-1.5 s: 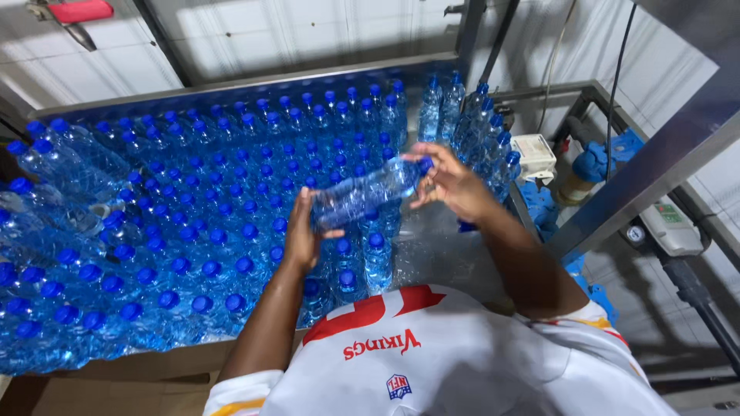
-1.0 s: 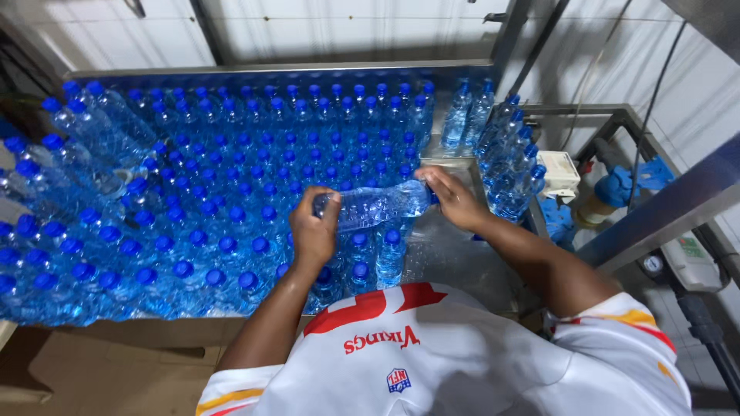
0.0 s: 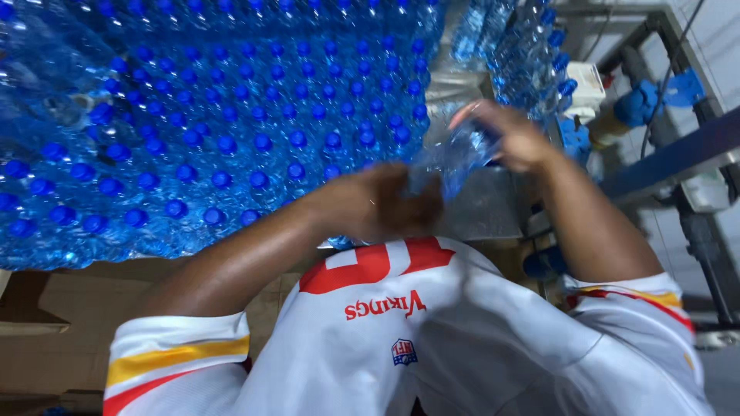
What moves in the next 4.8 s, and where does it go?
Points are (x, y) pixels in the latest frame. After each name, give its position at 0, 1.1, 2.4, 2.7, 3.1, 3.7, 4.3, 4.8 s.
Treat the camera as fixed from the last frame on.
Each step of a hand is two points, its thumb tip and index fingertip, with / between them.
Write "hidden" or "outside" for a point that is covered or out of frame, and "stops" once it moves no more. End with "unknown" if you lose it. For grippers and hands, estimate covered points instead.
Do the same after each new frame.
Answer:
clear water bottle with blue cap: (453, 159) (398, 203) stops
clear water bottle with blue cap: (469, 31) hidden (453, 38) (481, 20) (416, 138) (382, 133) (398, 124) (461, 50)
left hand: (430, 227)/(433, 211) (394, 206)/(398, 164) (401, 178)/(403, 147) (333, 101)/(341, 91) (377, 131)/(387, 126) (338, 126)/(326, 127) (382, 133)/(356, 112) (424, 146)/(398, 82)
right hand: (475, 100)/(454, 117) (479, 147)/(483, 146) (465, 3)/outside outside (479, 84)/(442, 97) (443, 98)/(428, 88) (441, 96)/(428, 99) outside/(500, 1)

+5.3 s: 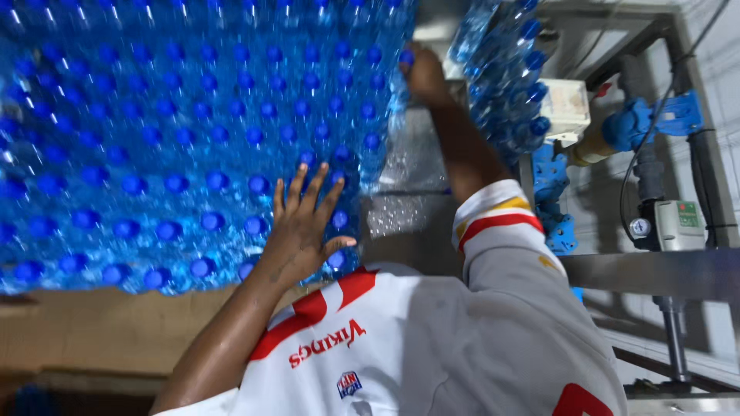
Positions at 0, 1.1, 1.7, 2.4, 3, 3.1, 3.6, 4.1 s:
clear water bottle with blue cap: (508, 172) (508, 172) (498, 166) (495, 177) (374, 221) (371, 222) (336, 204) (348, 206)
left hand: (356, 241)/(342, 180) (351, 262)/(348, 197) (334, 269)/(331, 202) (335, 260)/(327, 191) (323, 199)/(327, 185) (328, 195)/(320, 179) (269, 181)/(266, 171) (291, 206)/(272, 190)
right hand: (399, 64)/(406, 50) (522, 121)/(555, 95) (530, 106)/(536, 103) (513, 136)/(527, 124) (455, 158)/(438, 153) (462, 153)/(440, 150) (434, 150)/(412, 148) (447, 162)/(422, 162)

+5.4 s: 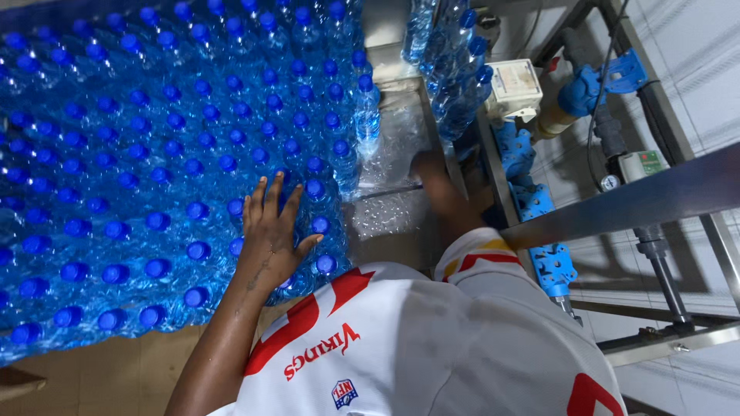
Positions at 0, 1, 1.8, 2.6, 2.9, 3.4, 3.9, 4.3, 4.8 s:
clear water bottle with blue cap: (465, 104) (459, 98) (333, 215) (286, 232) (288, 219) (355, 218) (385, 202) (394, 139) (366, 139)
left hand: (320, 239)/(300, 187) (324, 241)/(303, 188) (324, 258)/(300, 227) (218, 216)/(230, 207) (206, 213)/(216, 206) (340, 266)/(330, 256) (349, 261)/(359, 258) (335, 209)/(321, 169) (357, 248)/(358, 232)
right hand: (409, 173)/(417, 165) (468, 69)/(485, 61) (372, 136)/(342, 149) (357, 199)/(360, 197) (364, 180)/(350, 153) (378, 163)/(378, 172) (405, 152)/(407, 173) (388, 118)/(399, 107) (365, 124)/(363, 110)

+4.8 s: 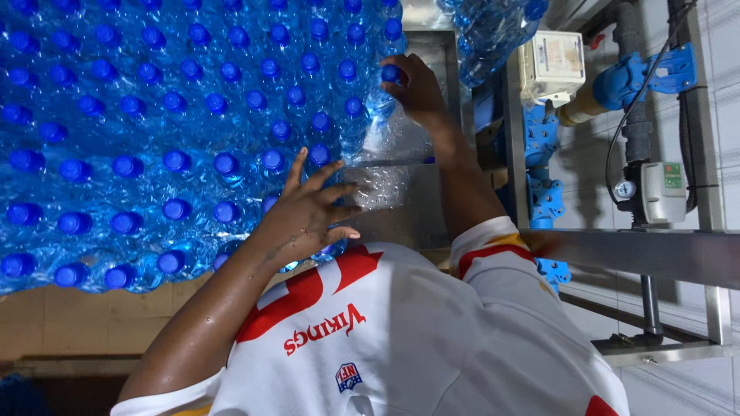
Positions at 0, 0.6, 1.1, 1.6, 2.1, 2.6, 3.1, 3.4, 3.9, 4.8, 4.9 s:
clear water bottle with blue cap: (499, 46) (499, 46) (499, 46) (472, 68) (412, 211) (416, 216) (414, 211) (414, 217) stops
left hand: (357, 235)/(359, 215) (356, 245)/(354, 218) (355, 239)/(363, 210) (364, 251)/(370, 221) (390, 276)/(395, 225) (442, 245)/(389, 187) (435, 219)/(417, 201) (430, 220)/(417, 208) (437, 223)/(417, 207) (441, 234)/(421, 208) (440, 235)/(422, 206)
right hand: (382, 83)/(381, 66) (420, 152)/(424, 158) outside (495, 41)/(500, 31) (415, 184)/(430, 187) (412, 193)/(422, 190) (388, 190)/(389, 190) (393, 198)/(393, 201) (392, 200)/(389, 202) (412, 212)/(412, 195) (416, 212)/(413, 198)

